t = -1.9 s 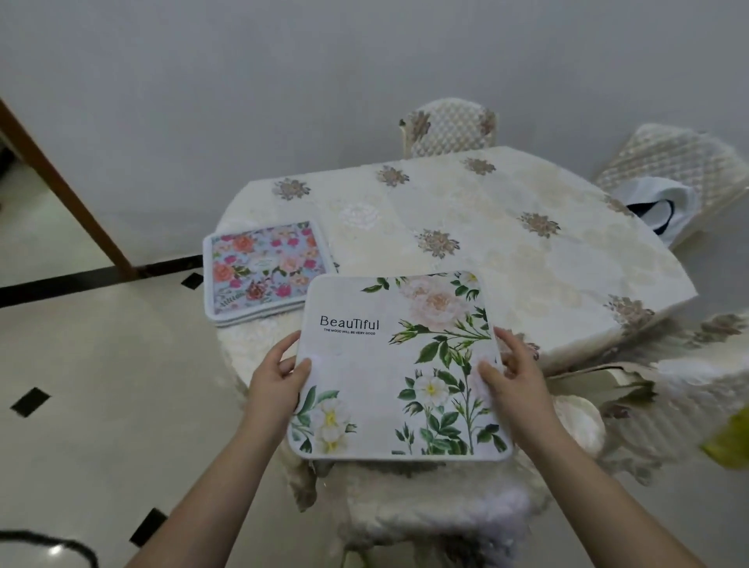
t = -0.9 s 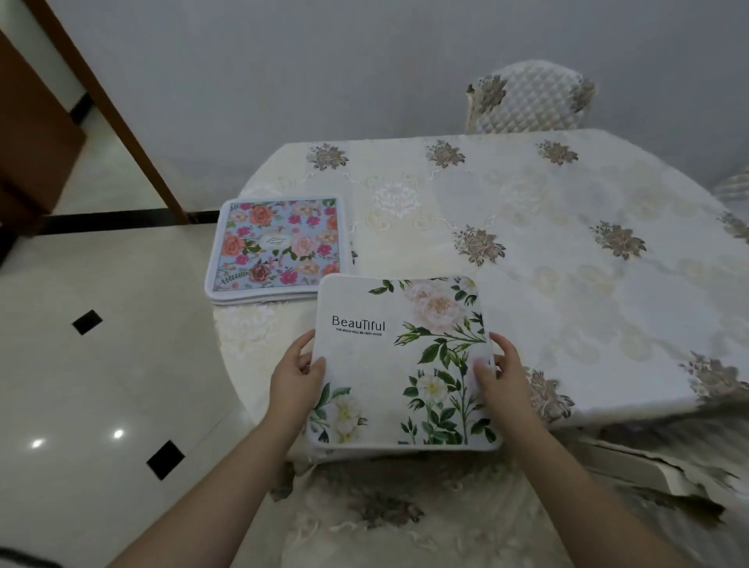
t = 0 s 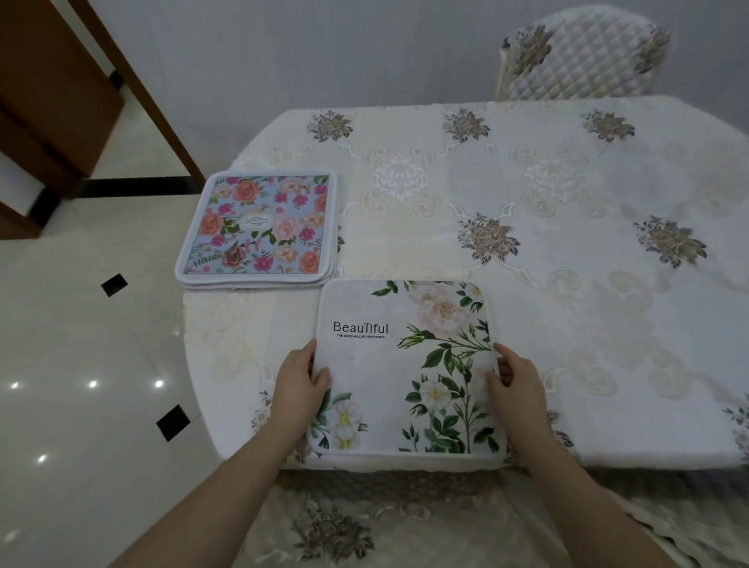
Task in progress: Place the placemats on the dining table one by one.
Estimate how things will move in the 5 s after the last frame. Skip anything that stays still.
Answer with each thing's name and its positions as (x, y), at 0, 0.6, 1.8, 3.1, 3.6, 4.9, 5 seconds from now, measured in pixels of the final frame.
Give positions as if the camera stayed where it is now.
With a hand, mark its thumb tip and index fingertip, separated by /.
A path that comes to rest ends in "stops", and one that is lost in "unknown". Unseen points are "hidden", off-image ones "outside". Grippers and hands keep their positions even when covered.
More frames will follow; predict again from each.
left hand: (325, 370)/(320, 344) (342, 349)/(327, 324) (385, 304)/(385, 272) (385, 375)/(379, 336) (355, 398)/(353, 357) (334, 452)/(323, 402) (328, 461)/(316, 412)
right hand: (492, 369)/(494, 343) (490, 344)/(495, 321) (422, 300)/(437, 271) (414, 365)/(424, 332) (466, 377)/(470, 343) (467, 433)/(476, 391) (449, 432)/(462, 395)

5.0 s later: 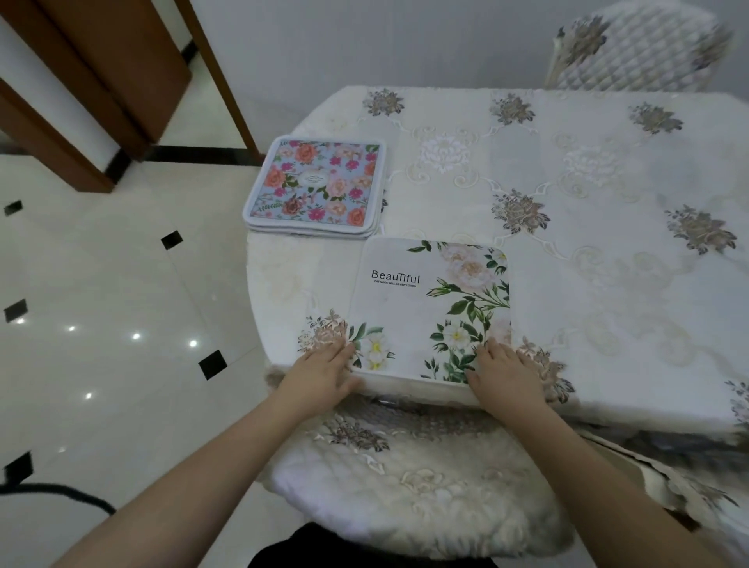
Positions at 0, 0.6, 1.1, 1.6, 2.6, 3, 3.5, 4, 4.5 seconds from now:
left hand: (359, 373)/(352, 336) (175, 438)/(180, 389) outside outside outside (39, 69)/(58, 51) (201, 80)/(219, 70) (276, 82)/(299, 84) (291, 96)/(322, 101)
right hand: (465, 363)/(480, 338) (278, 395)/(302, 351) (13, 499)/(59, 434) (32, 413)/(71, 367) (41, 146)/(61, 121) (93, 104)/(119, 87) (217, 91)/(240, 79) (271, 110)/(297, 111) (289, 113)/(315, 112)

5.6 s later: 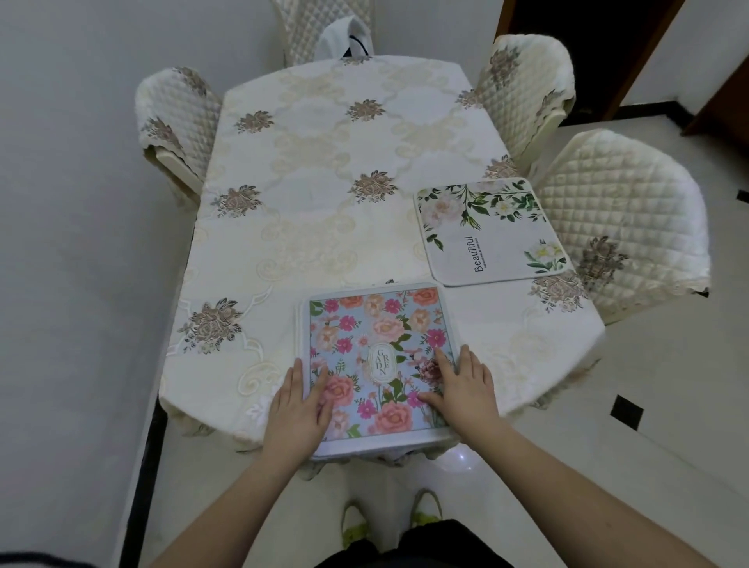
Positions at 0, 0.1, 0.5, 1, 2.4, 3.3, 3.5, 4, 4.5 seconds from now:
blue placemat with pink roses: (382, 362) (382, 362) (382, 363) (392, 377) outside outside outside outside outside
left hand: (328, 398)/(316, 363) (329, 397)/(315, 364) (329, 383)/(312, 352) (332, 392)/(315, 355) outside outside outside outside outside
right hand: (416, 388)/(441, 346) (417, 388)/(441, 348) (429, 379)/(446, 338) (447, 368)/(458, 338) (44, 554)/(37, 491) (48, 400)/(43, 354) (56, 362)/(32, 323) (36, 320)/(36, 280) (32, 284)/(43, 248)

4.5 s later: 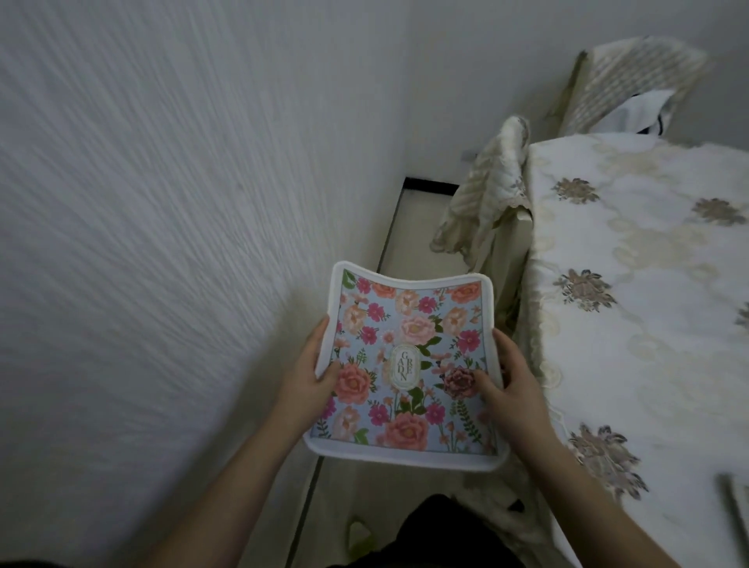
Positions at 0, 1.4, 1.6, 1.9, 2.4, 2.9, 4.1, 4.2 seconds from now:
blue placemat with pink roses: (406, 367) (567, 263) (587, 268) (618, 314) (644, 374) (635, 370) (622, 365) (622, 365)
left hand: (339, 359)/(329, 317) (533, 228)/(548, 200) (561, 228)/(581, 205) (599, 269)/(627, 252) (627, 320)/(659, 306) (615, 317)/(643, 309) (688, 352)/(721, 360) (681, 358)/(716, 366)
right hand: (474, 369)/(492, 329) (610, 308)/(650, 301) (621, 318)/(665, 324) (647, 370)/(696, 392) (660, 437)/(705, 466) (653, 429)/(686, 456) (694, 367)/(726, 379) (683, 366)/(721, 378)

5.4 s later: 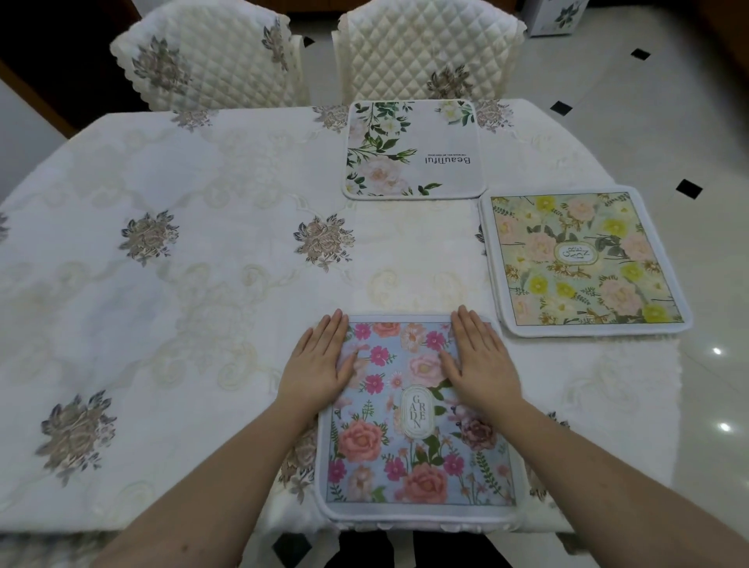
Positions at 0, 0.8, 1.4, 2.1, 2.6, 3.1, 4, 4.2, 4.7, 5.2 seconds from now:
left hand: (350, 352)/(341, 315) (385, 393)/(386, 357) (345, 406)/(336, 364) (380, 448)/(372, 403) (334, 431)/(308, 387) (479, 388)/(465, 327) outside outside outside outside
right hand: (442, 350)/(457, 312) (404, 392)/(411, 355) (484, 398)/(506, 365) (442, 453)/(451, 408) (484, 444)/(505, 402) (572, 427)/(596, 370) outside outside outside outside

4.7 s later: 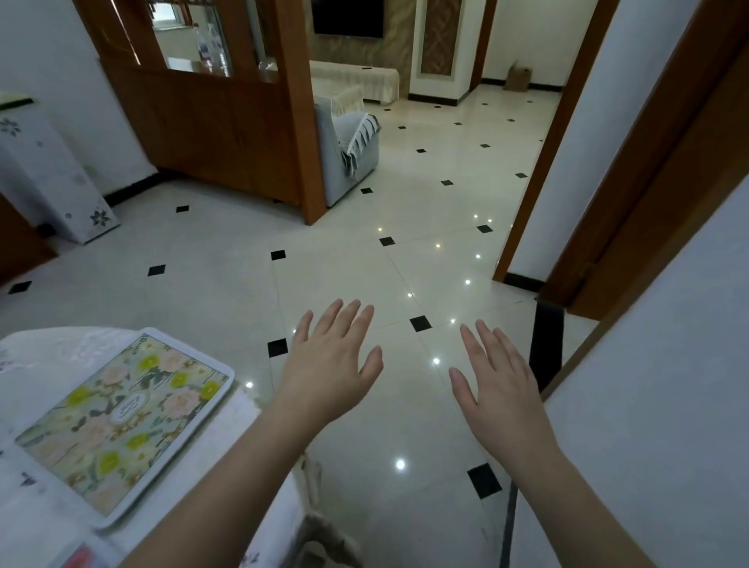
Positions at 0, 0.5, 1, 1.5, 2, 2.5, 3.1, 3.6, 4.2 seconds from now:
left hand: (375, 342)/(367, 298) (403, 300)/(394, 262) (377, 254)/(365, 224) (358, 236)/(341, 220) (337, 214)/(316, 207) (232, 243)/(208, 238) (141, 275)/(112, 280) (85, 315)/(42, 330) (85, 413)/(45, 444)
right hand: (454, 368)/(467, 323) (454, 311)/(461, 276) (416, 260)/(421, 237) (398, 235)/(394, 219) (379, 208)/(371, 195) (276, 220)/(262, 207) (194, 246)/(182, 244) (137, 276)/(110, 277) (75, 363)/(32, 375)

